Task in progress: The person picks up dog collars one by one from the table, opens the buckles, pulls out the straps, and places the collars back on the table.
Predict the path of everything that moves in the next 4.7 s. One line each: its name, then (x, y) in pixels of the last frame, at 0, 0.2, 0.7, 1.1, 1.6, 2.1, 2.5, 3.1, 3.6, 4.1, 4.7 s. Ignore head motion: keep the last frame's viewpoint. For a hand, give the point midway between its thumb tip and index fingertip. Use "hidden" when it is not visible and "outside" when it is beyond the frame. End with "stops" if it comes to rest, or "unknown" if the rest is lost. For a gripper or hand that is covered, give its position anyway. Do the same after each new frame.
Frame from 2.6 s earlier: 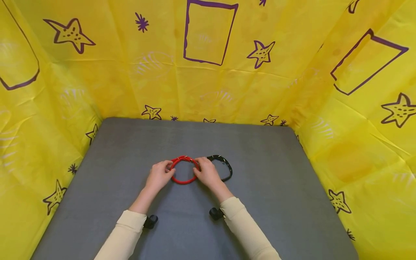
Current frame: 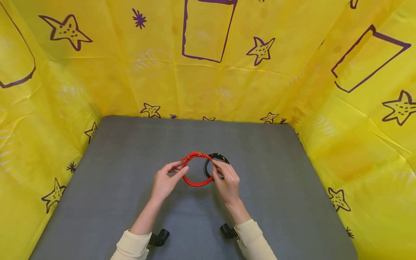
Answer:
red dog collar: (198, 169) (198, 170) (198, 175) (198, 177) (198, 182) (196, 182) (196, 181) (194, 179) stops
left hand: (183, 166) (184, 164) (187, 168) (194, 173) (197, 183) (197, 182) (196, 180) (192, 178) (196, 178) (193, 178) (194, 175)
right hand: (212, 165) (212, 167) (212, 172) (210, 171) (201, 182) (199, 184) (200, 181) (200, 178) stops

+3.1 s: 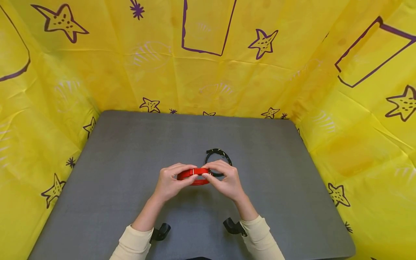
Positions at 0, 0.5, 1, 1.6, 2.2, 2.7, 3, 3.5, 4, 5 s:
right hand: (200, 174) (199, 176) (198, 176) (200, 173) (199, 171) (203, 165) (201, 165) (198, 167) stops

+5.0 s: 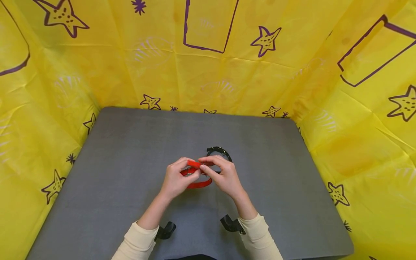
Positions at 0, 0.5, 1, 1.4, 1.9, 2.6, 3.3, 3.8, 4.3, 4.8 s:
red dog collar: (196, 174) (198, 174) (198, 174) (198, 173) (198, 175) (197, 183) (199, 181) (198, 151) (199, 139) (199, 142)
left hand: (196, 171) (192, 168) (191, 167) (187, 165) (187, 166) (178, 163) (158, 155) (152, 140) (154, 132) (156, 134)
right hand: (198, 166) (201, 172) (201, 171) (204, 170) (203, 171) (213, 168) (236, 157) (241, 141) (237, 136) (235, 138)

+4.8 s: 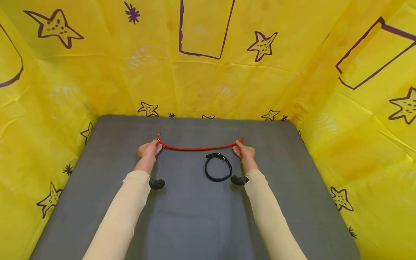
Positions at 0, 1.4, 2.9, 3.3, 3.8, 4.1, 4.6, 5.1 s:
left hand: (154, 141) (152, 143) (170, 155) (188, 164) (202, 165) stops
right hand: (234, 143) (236, 145) (236, 156) (231, 161) (228, 164) stops

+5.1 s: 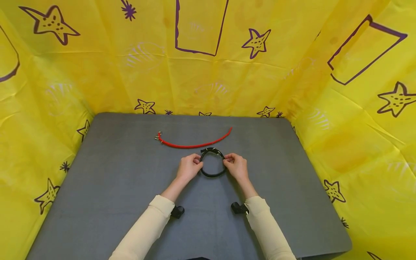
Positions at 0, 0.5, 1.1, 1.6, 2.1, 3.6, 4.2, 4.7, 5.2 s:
black dog collar: (213, 162) (209, 162) (203, 166) (200, 170) (197, 172) (195, 177) stops
left hand: (199, 161) (194, 161) (187, 164) (186, 162) (186, 162) (195, 177) stops
right hand: (222, 160) (220, 159) (216, 162) (213, 167) (210, 169) (200, 176) stops

